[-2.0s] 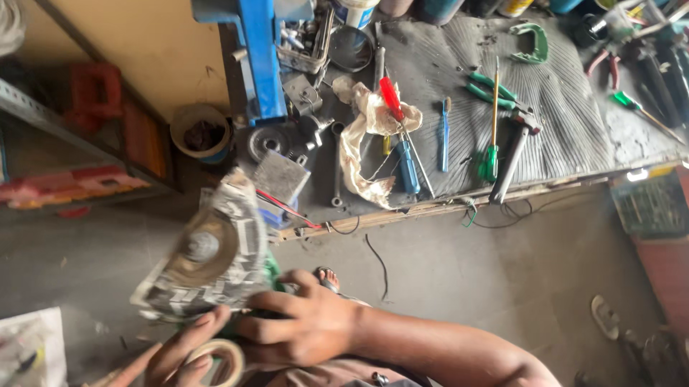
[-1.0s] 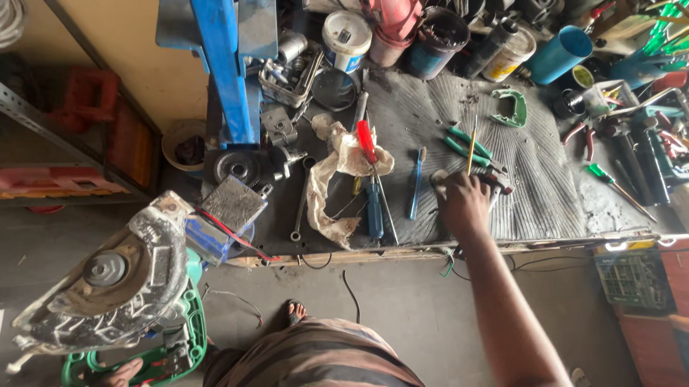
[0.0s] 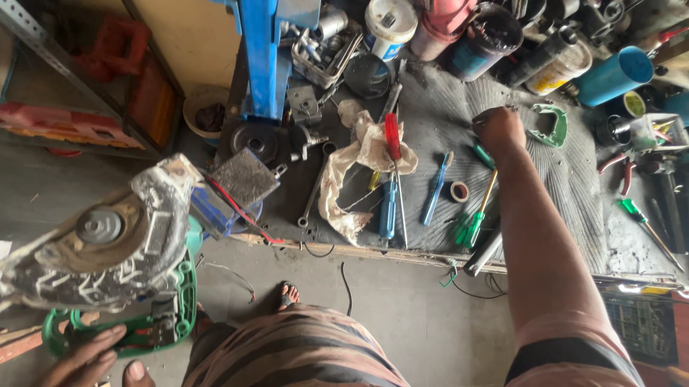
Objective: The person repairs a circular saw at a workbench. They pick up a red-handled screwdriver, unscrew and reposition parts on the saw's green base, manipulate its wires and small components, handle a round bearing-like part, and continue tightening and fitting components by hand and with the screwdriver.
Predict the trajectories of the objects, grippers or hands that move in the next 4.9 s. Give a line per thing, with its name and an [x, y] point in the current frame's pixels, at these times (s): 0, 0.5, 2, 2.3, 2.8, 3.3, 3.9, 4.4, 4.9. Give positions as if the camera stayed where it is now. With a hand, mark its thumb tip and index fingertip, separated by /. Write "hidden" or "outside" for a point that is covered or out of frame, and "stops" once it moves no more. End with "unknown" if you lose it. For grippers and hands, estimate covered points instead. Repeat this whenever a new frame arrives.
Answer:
small clamp piece with screws: hidden hidden [269, 372] [268, 377] [264, 386] outside outside [247, 378] [238, 371]
left hand: [141, 331]/[129, 308] [140, 357]/[94, 350] outside/[237, 385] outside outside outside outside outside/[229, 378] [231, 378]/[223, 365]
right hand: [464, 116]/[464, 110] [466, 121]/[469, 118] [284, 370]/[290, 358] [295, 366]/[288, 367] [295, 373]/[282, 375] [285, 380]/[280, 384] [269, 386]/[267, 386] [268, 382]/[268, 378] [268, 367]/[248, 369]

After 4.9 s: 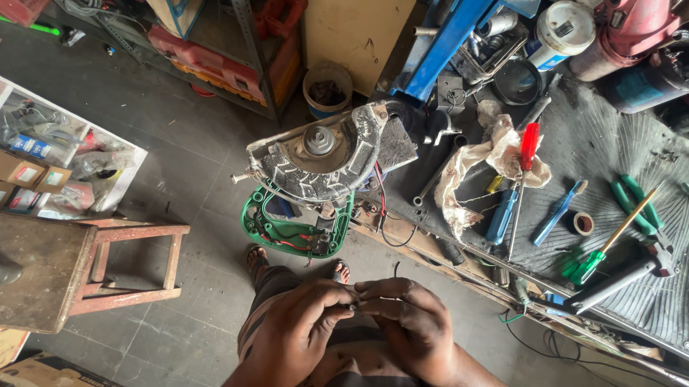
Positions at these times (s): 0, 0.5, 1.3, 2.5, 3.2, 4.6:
small clamp piece with screws: [354, 306] [368, 313] [371, 312] [377, 313] [385, 319] [372, 318]
left hand: [346, 309]/[347, 296] [358, 312]/[364, 302] [359, 308]/[369, 299] [369, 320]/[371, 307] [376, 326]/[378, 312] [369, 328]/[375, 307]
right hand: [375, 314]/[366, 307] [368, 321]/[374, 303] [374, 331]/[381, 313] [382, 321]/[389, 307] [388, 320]/[393, 315] [416, 299]/[416, 298]

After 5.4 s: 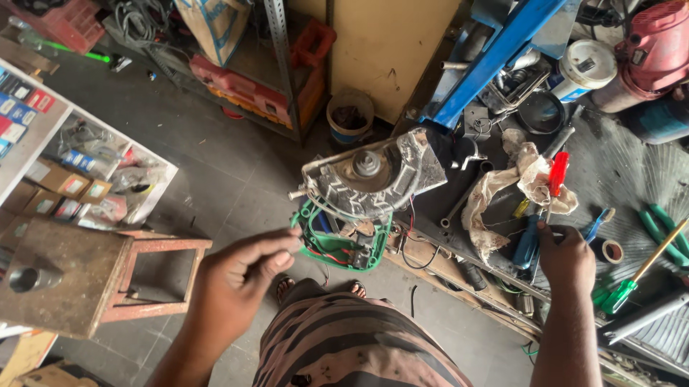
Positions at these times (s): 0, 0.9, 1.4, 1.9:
red-handled screwdriver: [553, 197] [490, 329] [382, 265] [376, 266]
left hand: [285, 259]/[295, 239] [280, 257]/[306, 245] stops
right hand: [535, 219]/[550, 228] [459, 323]/[418, 311] [352, 297]/[336, 262] [349, 303]/[332, 272]

